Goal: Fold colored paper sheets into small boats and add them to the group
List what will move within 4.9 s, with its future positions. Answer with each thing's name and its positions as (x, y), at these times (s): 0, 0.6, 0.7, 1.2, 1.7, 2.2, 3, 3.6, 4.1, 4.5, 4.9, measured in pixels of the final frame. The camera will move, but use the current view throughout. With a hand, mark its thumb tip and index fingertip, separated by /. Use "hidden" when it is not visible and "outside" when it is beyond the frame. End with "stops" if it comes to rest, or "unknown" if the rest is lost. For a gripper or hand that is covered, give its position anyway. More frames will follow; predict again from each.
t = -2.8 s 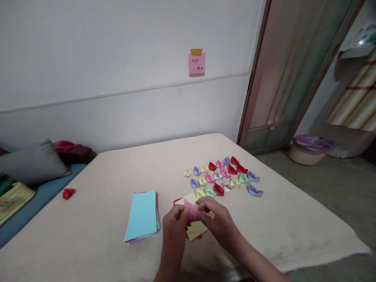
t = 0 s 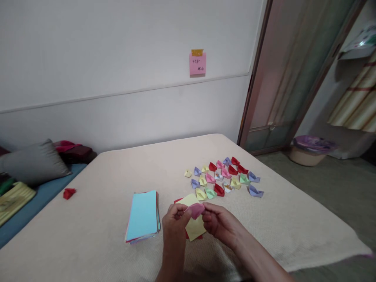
pink origami paper boat: (195, 210) (195, 211) (195, 211) (196, 212) (197, 211) (199, 209) (198, 209) (199, 213) (198, 219) (197, 219) (194, 217)
left hand: (193, 208)/(190, 211) (193, 211)/(192, 216) (194, 211)/(192, 216) (195, 211)/(192, 217) (196, 214)/(189, 207) (199, 219)/(195, 207) (195, 211)/(193, 209) (196, 209)/(190, 208) (199, 210)/(200, 215) (197, 211)/(198, 216) (191, 209)/(187, 205)
right hand: (202, 203)/(204, 204) (200, 207)/(203, 210) (201, 207)/(204, 212) (202, 206)/(204, 211) (200, 211)/(200, 202) (202, 207)/(199, 199) (207, 214)/(201, 206) (201, 205)/(203, 207) (199, 210)/(202, 205) (201, 207)/(203, 205) (204, 213)/(196, 213)

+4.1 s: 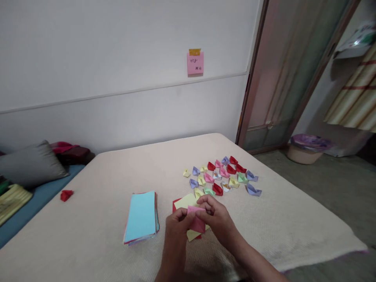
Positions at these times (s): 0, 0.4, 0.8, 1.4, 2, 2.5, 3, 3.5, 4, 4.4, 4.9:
pink origami paper boat: (197, 219) (196, 219) (193, 218) (193, 211) (196, 215) (193, 213) (195, 213) stops
left hand: (197, 210)/(198, 215) (195, 211)/(196, 216) (189, 209)/(185, 205) (192, 211)/(195, 215) (190, 214)/(192, 213) (192, 211)/(187, 209) (196, 214)/(191, 205) (199, 213)/(201, 217) (195, 212)/(196, 214) (192, 210)/(195, 214) (196, 213)/(197, 219)
right hand: (197, 210)/(200, 205) (199, 207)/(201, 205) (202, 213)/(195, 213) (200, 208)/(199, 211) (203, 213)/(198, 211) (204, 214)/(202, 212) (198, 211)/(197, 217) (198, 213)/(197, 216) (199, 210)/(199, 219) (199, 210)/(199, 218) (197, 212)/(198, 218)

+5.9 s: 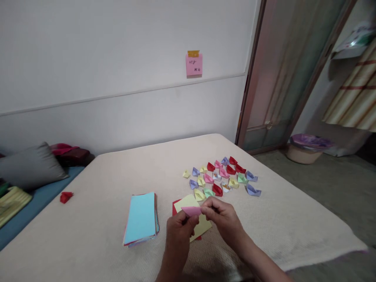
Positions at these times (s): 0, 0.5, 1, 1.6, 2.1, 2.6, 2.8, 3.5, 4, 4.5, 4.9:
left hand: (197, 215)/(198, 224) (196, 213)/(198, 216) (194, 214)/(198, 217) (191, 208)/(197, 213) (196, 215)/(197, 216) (194, 214)/(193, 210) (192, 212)/(190, 207) (194, 211)/(193, 207) (198, 215)/(200, 210) (197, 214)/(200, 211) (195, 214)/(199, 215)
right hand: (201, 207)/(205, 215) (202, 211)/(198, 209) (198, 217)/(200, 217) (201, 211)/(202, 220) (197, 210)/(197, 223) (200, 210)/(204, 214) (201, 210)/(204, 208) stops

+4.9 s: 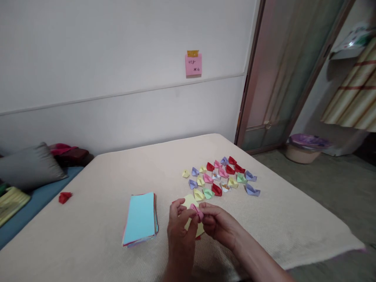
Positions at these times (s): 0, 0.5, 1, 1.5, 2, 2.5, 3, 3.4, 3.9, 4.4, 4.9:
pink origami paper boat: (197, 212) (194, 212) (192, 211) (194, 215) (193, 214) (192, 214) (193, 212) (193, 211) (193, 210) (192, 211) (188, 212)
left hand: (194, 214)/(198, 215) (188, 213)/(193, 217) (188, 212)/(191, 219) (191, 214)/(196, 222) (189, 214)/(194, 223) (190, 215)/(194, 223) (194, 216)/(197, 219) (192, 215)/(197, 212) (190, 212)/(188, 201) (190, 212)/(188, 201) (186, 209)/(186, 201)
right hand: (199, 212)/(205, 210) (198, 211)/(200, 206) (193, 214)/(191, 202) (199, 216)/(193, 217) (201, 212)/(196, 212) (199, 210)/(193, 212) (197, 214)/(191, 215) (197, 213)/(192, 214) (199, 212)/(194, 213) (195, 211)/(193, 212) (194, 214)/(192, 217)

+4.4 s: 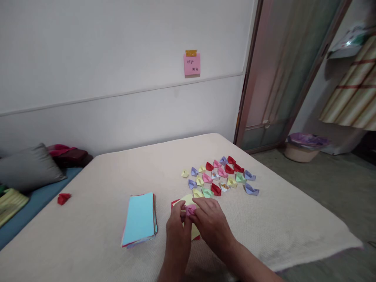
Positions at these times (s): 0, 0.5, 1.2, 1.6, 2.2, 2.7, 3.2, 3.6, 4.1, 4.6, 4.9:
pink origami paper boat: (191, 211) (187, 213) (189, 214) (190, 215) (187, 210) (193, 221) (194, 220) (195, 221) (195, 224) (191, 217) (191, 216)
left hand: (188, 212)/(187, 201) (185, 209)/(185, 201) (190, 214)/(187, 201) (194, 217)/(190, 201) (184, 210)/(185, 207) (187, 212)/(192, 212) (188, 212)/(193, 209) (189, 213)/(194, 211) (189, 213)/(196, 220) (186, 215)/(190, 224) (187, 215)/(189, 217)
right hand: (194, 211)/(191, 212) (193, 215)/(191, 217) (196, 211)/(192, 216) (196, 209)/(193, 218) (193, 215)/(189, 215) (196, 210)/(193, 212) (196, 207)/(194, 214) (196, 208)/(193, 214) (195, 210)/(192, 215) (195, 216)/(193, 220) (194, 216)/(194, 223)

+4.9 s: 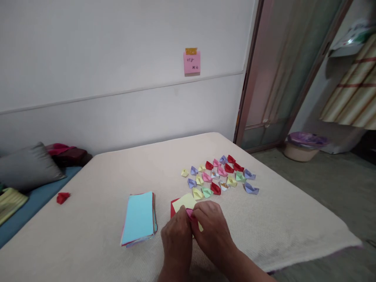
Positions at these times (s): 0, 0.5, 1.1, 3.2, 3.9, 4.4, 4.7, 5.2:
pink origami paper boat: (191, 215) (191, 213) (235, 192) (240, 192) stops
pale yellow paper sheet: (186, 203) (186, 203) (186, 203) (186, 203) (195, 204) (199, 203) (202, 196) (192, 205)
left hand: (187, 214)/(189, 216) (187, 216)/(189, 213) (187, 218)/(185, 205) (169, 213)/(173, 212) (186, 232)/(192, 223) (184, 229)/(192, 224) (178, 209)/(182, 207) (170, 200)/(169, 199)
right hand: (194, 215)/(194, 222) (195, 212)/(195, 221) (240, 188)/(239, 192) (218, 200)/(219, 204) (200, 224)/(198, 223) (206, 221)/(201, 217) (209, 213)/(200, 205) (200, 209)/(195, 195)

